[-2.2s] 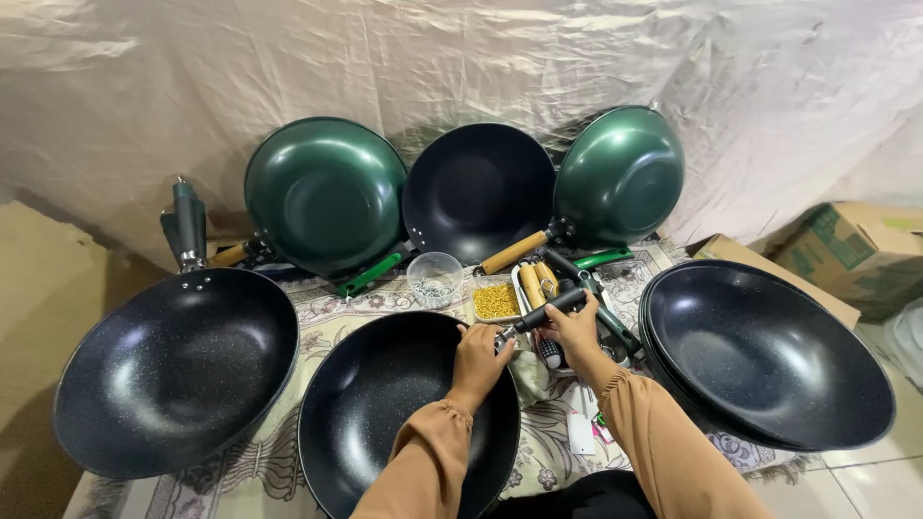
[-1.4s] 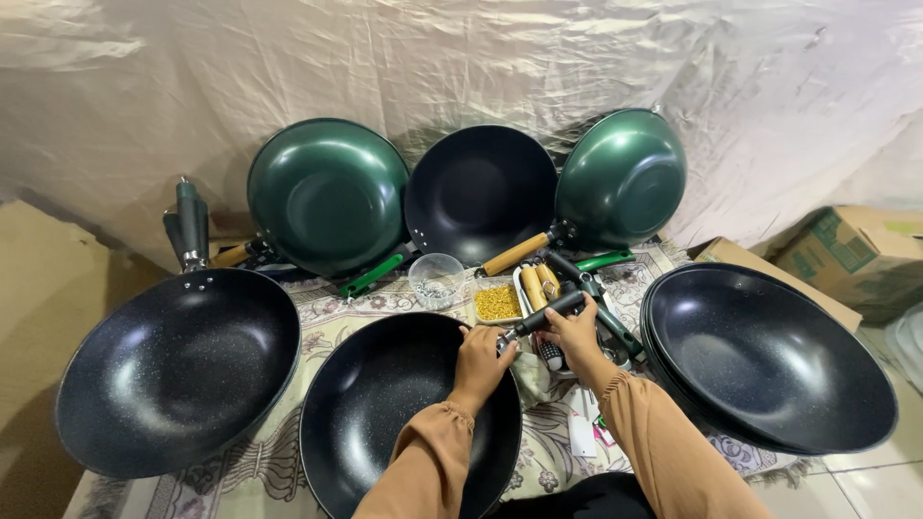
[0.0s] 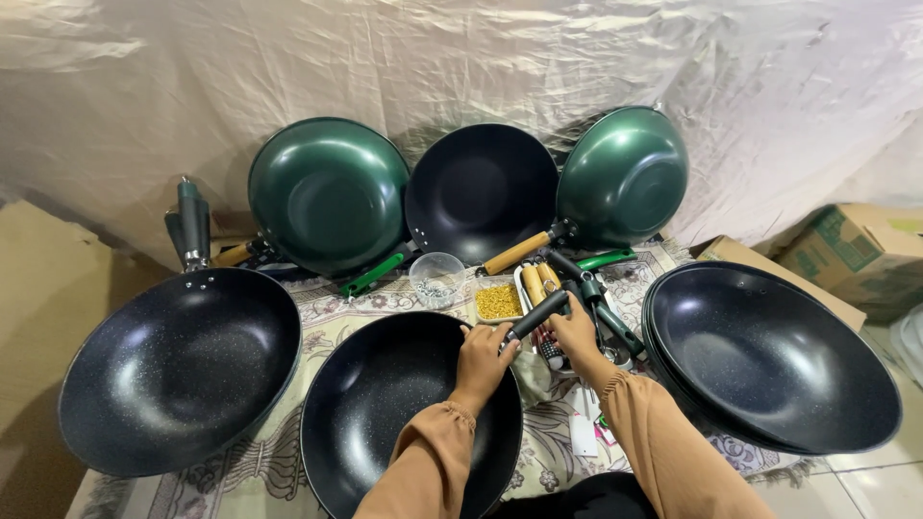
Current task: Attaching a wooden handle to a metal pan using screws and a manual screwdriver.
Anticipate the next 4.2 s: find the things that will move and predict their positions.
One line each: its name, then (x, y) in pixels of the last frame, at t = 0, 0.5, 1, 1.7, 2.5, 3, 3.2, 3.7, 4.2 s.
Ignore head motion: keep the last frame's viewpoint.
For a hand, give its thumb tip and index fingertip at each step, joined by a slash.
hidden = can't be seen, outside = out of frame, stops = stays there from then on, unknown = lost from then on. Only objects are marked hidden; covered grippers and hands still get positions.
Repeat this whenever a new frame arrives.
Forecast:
dark gray handle grip: (539, 313) (541, 314) (541, 314) (539, 315) hidden hidden hidden hidden (542, 335)
long ring bolt with green end cap: hidden hidden hidden hidden (590, 293) (585, 277) (591, 263) (546, 238) (513, 288)
left hand: (518, 342)/(510, 325) (518, 342)/(509, 327) (519, 344)/(510, 326) (519, 346)/(508, 327) (583, 292)/(585, 281) (599, 276)/(582, 261) (596, 271)/(585, 252) (550, 288)/(559, 274) (511, 305)/(514, 306)
right hand: (550, 322)/(568, 297) (564, 319)/(566, 295) (568, 326)/(568, 296) (594, 313)/(582, 288) (600, 297)/(605, 285) (590, 280)/(589, 282) (591, 271)/(597, 260) (535, 250)/(553, 212) (514, 307)/(528, 249)

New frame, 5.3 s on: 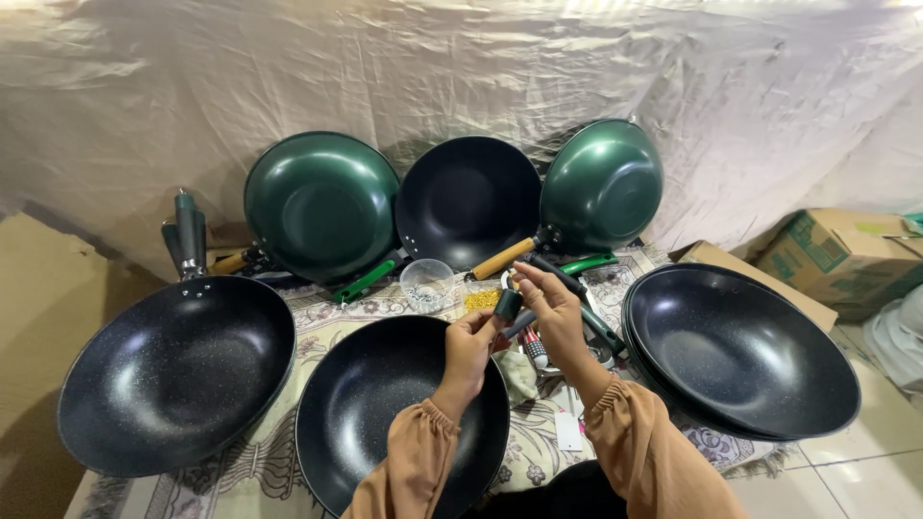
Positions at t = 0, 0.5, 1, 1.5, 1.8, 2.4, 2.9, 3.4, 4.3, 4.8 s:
black speckled wok: (402, 422) (402, 422) (402, 422) (401, 426) (390, 439) (382, 444) stops
dark gray handle grip: (518, 324) (518, 324) (518, 324) (527, 316) (512, 320) (500, 317) stops
long ring bolt with green end cap: (509, 303) (523, 291) (581, 276) (607, 276) (619, 273) (605, 252) (592, 272) (573, 274) (532, 303) (532, 302)
left hand: (505, 312)/(507, 312) (519, 303)/(520, 301) (509, 316)/(504, 309) (517, 343)/(501, 331) (504, 348)/(486, 339) (497, 350)/(479, 344) stops
right hand: (524, 280)/(518, 259) (512, 297)/(532, 254) (563, 274)/(601, 250) (586, 272)/(629, 255) (598, 266)/(643, 254) (588, 248)/(625, 235) (578, 262)/(610, 258) (564, 263)/(594, 256) (531, 293)/(548, 279) (538, 290)/(546, 280)

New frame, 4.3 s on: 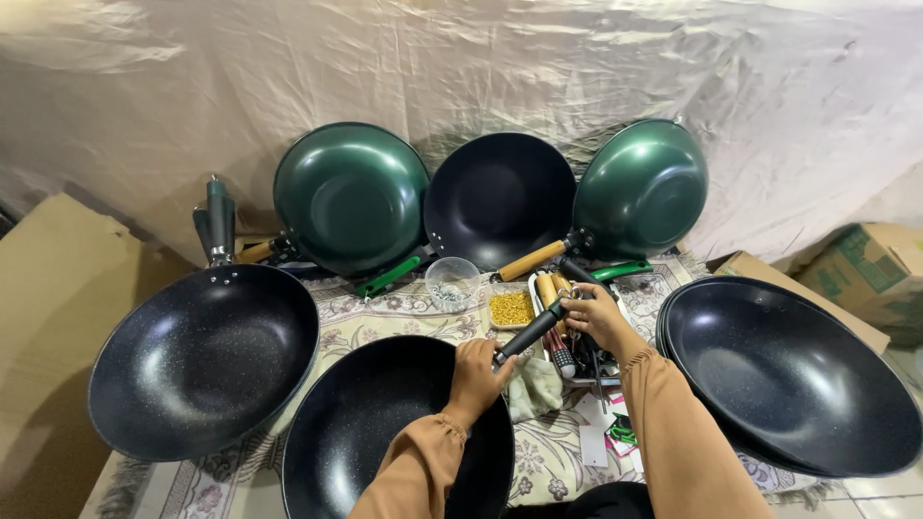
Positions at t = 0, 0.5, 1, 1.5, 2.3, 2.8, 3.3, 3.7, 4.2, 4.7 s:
right hand: (557, 299)/(574, 285) (564, 297)/(572, 286) (564, 292)/(574, 286) (583, 289)/(577, 287) (579, 300)/(575, 288) (576, 299)/(575, 282) (580, 290)/(574, 293) (582, 301)/(576, 285) (575, 293)/(574, 290) (576, 295)/(575, 292)

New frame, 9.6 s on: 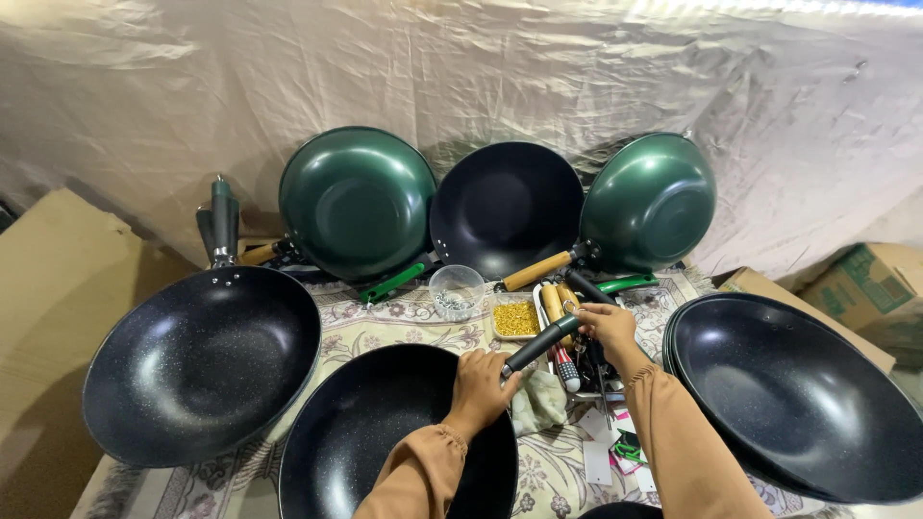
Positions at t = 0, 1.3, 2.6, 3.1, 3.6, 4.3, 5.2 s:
right hand: (571, 314)/(578, 308) (580, 307)/(587, 313) (568, 310)/(564, 301) (581, 323)/(574, 294) (583, 315)/(573, 303) (579, 315)/(576, 301) (589, 322)/(580, 301)

